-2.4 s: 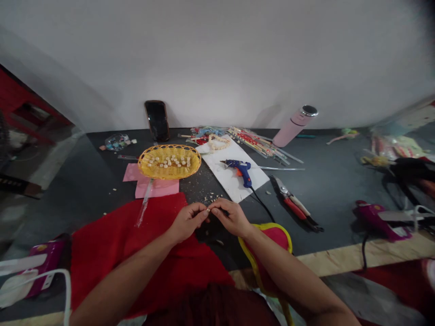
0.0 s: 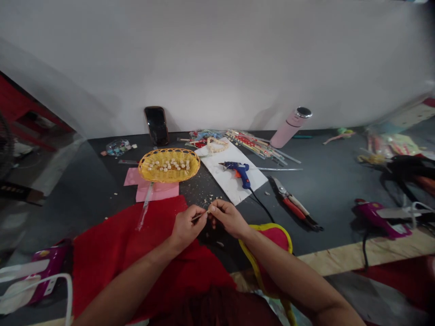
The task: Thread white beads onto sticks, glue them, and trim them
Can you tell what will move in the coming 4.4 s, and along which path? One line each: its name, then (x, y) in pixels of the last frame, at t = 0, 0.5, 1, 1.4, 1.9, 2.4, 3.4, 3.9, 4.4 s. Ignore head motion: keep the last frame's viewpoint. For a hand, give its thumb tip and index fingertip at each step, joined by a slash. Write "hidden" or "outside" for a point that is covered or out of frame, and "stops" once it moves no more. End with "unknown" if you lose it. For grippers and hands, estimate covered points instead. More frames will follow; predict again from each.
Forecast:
short thin stick with white bead: (203, 213) (202, 212) (203, 212) (203, 213) (202, 213) (200, 207) (196, 205) (195, 204) (194, 202)
left hand: (205, 215)/(205, 216) (204, 213)/(204, 214) (204, 213)/(204, 214) (204, 214)/(205, 215) (204, 213)/(205, 216) (201, 207)/(200, 208) (199, 206)/(198, 208) (199, 205)/(198, 206) (197, 201)/(196, 203)
right hand: (211, 207)/(211, 214) (209, 212)/(208, 212) (208, 211)/(208, 212) (208, 212)/(208, 213) (208, 213)/(208, 213) (209, 209)/(208, 208) (287, 205)/(289, 200) unknown

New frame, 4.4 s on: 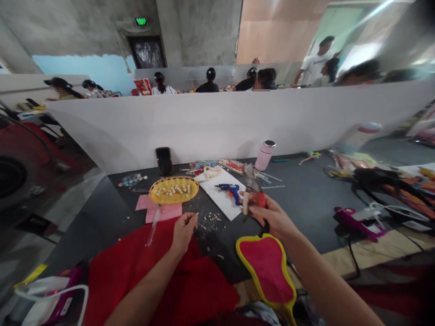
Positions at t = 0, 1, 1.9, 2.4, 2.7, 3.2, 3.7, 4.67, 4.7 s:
red and black pruning shears: (257, 196) (209, 216) (209, 219) stops
short thin stick with white bead: (194, 216) (182, 202) (186, 206) (186, 208) stops
left hand: (197, 214)/(196, 218) (185, 201)/(185, 204) (190, 205)/(189, 209) (192, 207)/(191, 211) stops
right hand: (247, 205)/(241, 196) (218, 227)/(207, 218) (214, 227)/(206, 220) (214, 226)/(206, 211) (216, 228)/(207, 211) (219, 229)/(207, 210) stops

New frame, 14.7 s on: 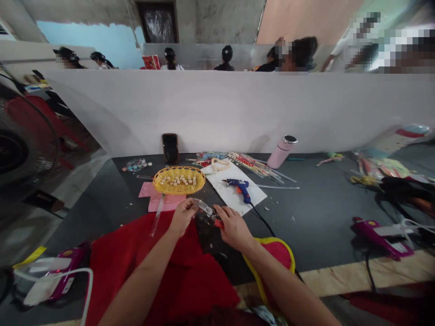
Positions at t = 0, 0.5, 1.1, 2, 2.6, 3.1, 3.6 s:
left hand: (200, 205)/(200, 206) (202, 208)/(200, 209) (201, 206)/(201, 208) (198, 214)/(195, 214) (201, 206)/(202, 205) (200, 211)/(197, 212) (200, 209)/(199, 210)

